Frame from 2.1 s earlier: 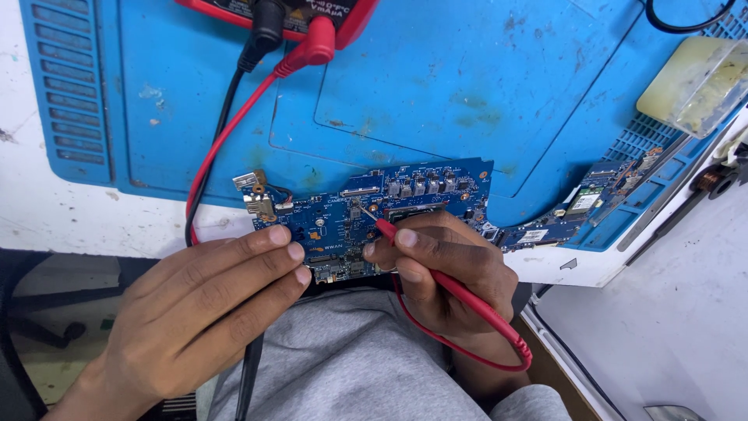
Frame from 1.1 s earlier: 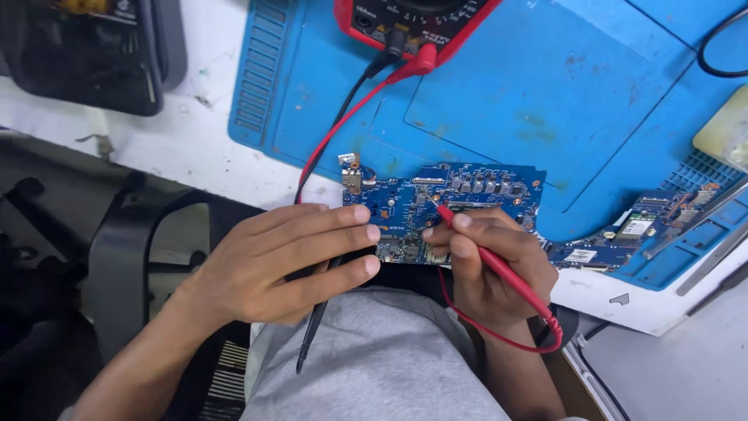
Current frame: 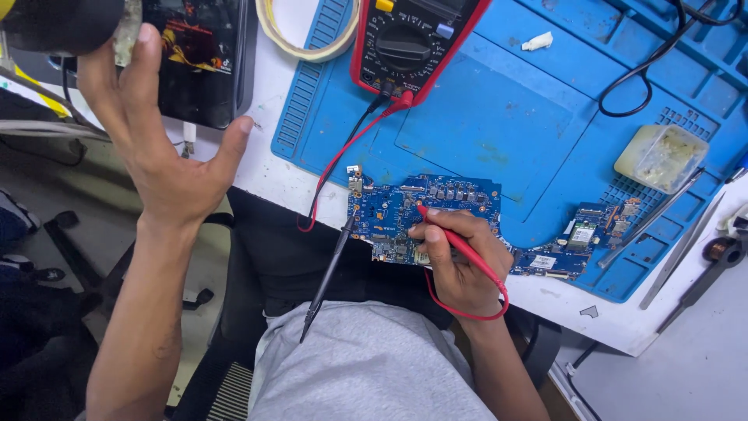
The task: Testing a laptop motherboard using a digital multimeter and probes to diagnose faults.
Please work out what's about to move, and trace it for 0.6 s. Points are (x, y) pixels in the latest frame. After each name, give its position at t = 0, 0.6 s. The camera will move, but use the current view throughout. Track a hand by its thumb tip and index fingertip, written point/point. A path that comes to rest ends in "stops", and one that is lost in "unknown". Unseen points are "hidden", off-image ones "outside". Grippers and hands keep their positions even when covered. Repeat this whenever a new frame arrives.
left hand: (248, 113)/(147, 37) (246, 125)/(158, 49)
right hand: (431, 233)/(433, 217) (445, 241)/(442, 235)

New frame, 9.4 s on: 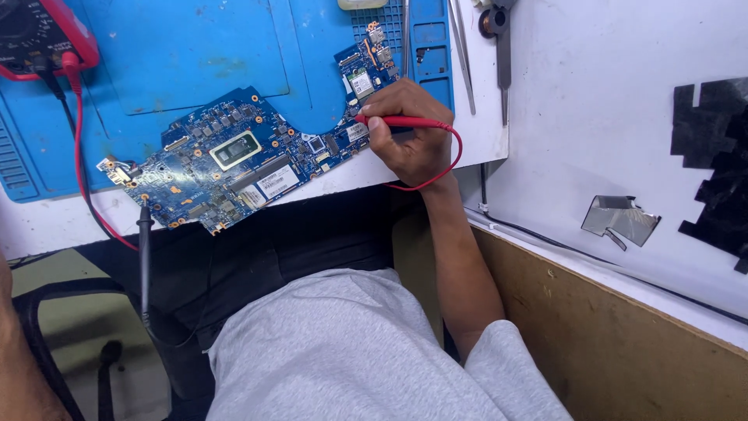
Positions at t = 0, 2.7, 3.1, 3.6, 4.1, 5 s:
red multimeter probe: (402, 122) (406, 114) (404, 116) (418, 113) (383, 102) (378, 97)
left hand: (1, 150)/(1, 142) outside outside (92, 200)/(70, 172) (98, 184)/(109, 160) (91, 177)/(114, 171)
right hand: (373, 115)/(363, 116) (384, 106)/(368, 104) (378, 107)/(363, 81) (401, 93)/(382, 68) (367, 88)/(345, 67) (354, 87)/(341, 64)

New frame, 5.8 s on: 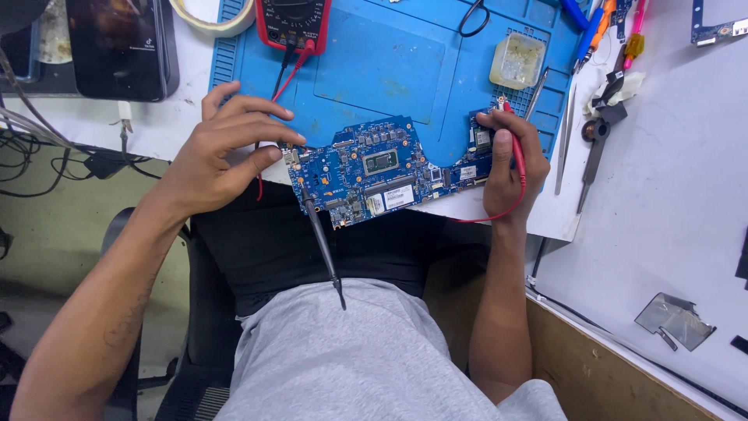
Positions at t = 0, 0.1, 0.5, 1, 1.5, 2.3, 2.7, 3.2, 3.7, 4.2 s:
red multimeter probe: (517, 147) (517, 148) (517, 149) (515, 149) (515, 150) (366, 192) (370, 186) (355, 192) (326, 239) (550, 164)
black multimeter probe: (321, 242) (327, 242) (336, 245) (338, 245) (345, 243) (331, 250) (328, 237) (319, 232) (333, 265) (541, 161)
left hand: (282, 156)/(299, 142) (282, 156)/(300, 145) (286, 153)/(303, 153) (284, 156)/(304, 152) (284, 156)/(300, 143) (290, 155)/(310, 150) (274, 142)/(298, 130) (284, 160)/(294, 120) (287, 159)/(293, 120) (294, 173)/(298, 116)
right hand: (504, 132)/(497, 114) (504, 133)/(497, 114) (503, 135)/(497, 115) (501, 135)/(495, 116) (501, 135)/(495, 115) (334, 207)/(332, 184) (338, 195)/(336, 172) (320, 210)/(320, 180) (291, 246)/(293, 242) (541, 148)/(546, 123)

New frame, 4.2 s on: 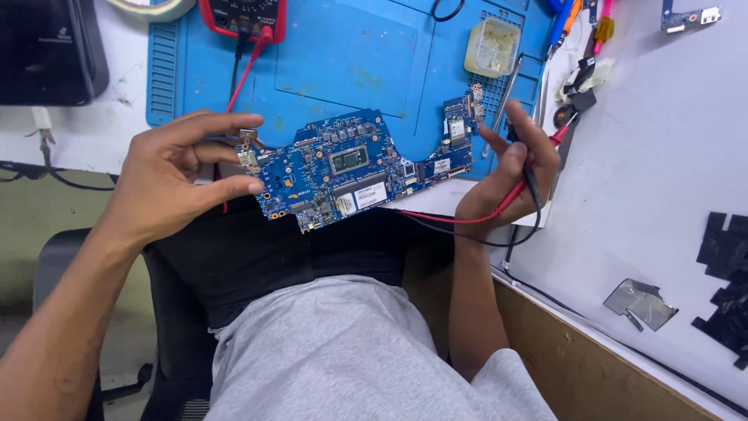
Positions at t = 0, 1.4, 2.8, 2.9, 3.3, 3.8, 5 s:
blue laptop motherboard: (358, 166) (383, 154) (380, 118) (377, 117) (375, 118) (372, 117) (380, 126)
red multimeter probe: (532, 167) (532, 183) (532, 179) (531, 180) (527, 182) (521, 184) (511, 187)
black multimeter probe: (525, 167) (524, 194) (528, 195) (529, 195) (525, 198) (517, 198) (507, 198)
left hand: (259, 187)/(258, 123) (280, 203)/(296, 194) (270, 194)/(223, 50) (264, 191)/(220, 54) (260, 174)/(245, 68) (251, 173)/(231, 72) (82, 110)/outside
right hand: (523, 150)/(528, 124) (516, 159)/(529, 136) (516, 157)/(528, 153) (523, 155)/(530, 153) (518, 153)/(525, 150) (511, 155)/(521, 142) (500, 156)/(504, 154)

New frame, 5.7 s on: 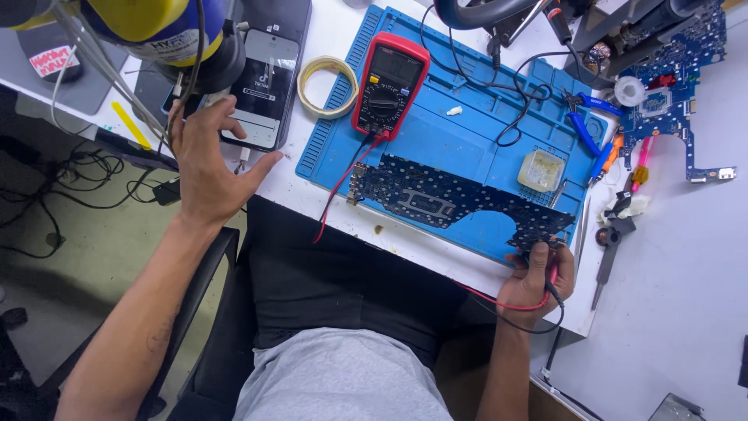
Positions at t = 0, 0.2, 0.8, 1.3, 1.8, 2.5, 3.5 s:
blue laptop motherboard: (446, 199) (447, 197) (447, 197) (439, 194) (445, 190) (439, 189) (429, 193)
black multimeter probe: (549, 284) (549, 284) (550, 284) (548, 282) (546, 282) (540, 274) (529, 279)
left hand: (279, 152)/(232, 104) (277, 153)/(233, 106) (277, 150)/(235, 104) (275, 145)/(254, 119) (303, 181)/(286, 148) (309, 236)/(311, 203) (322, 201)/(329, 194)
right hand: (543, 246)/(547, 243) (544, 245)/(551, 242) (546, 246)/(552, 240) (542, 243)/(552, 231) (544, 246)/(559, 228) (534, 247)/(550, 227) (523, 245)/(535, 233)

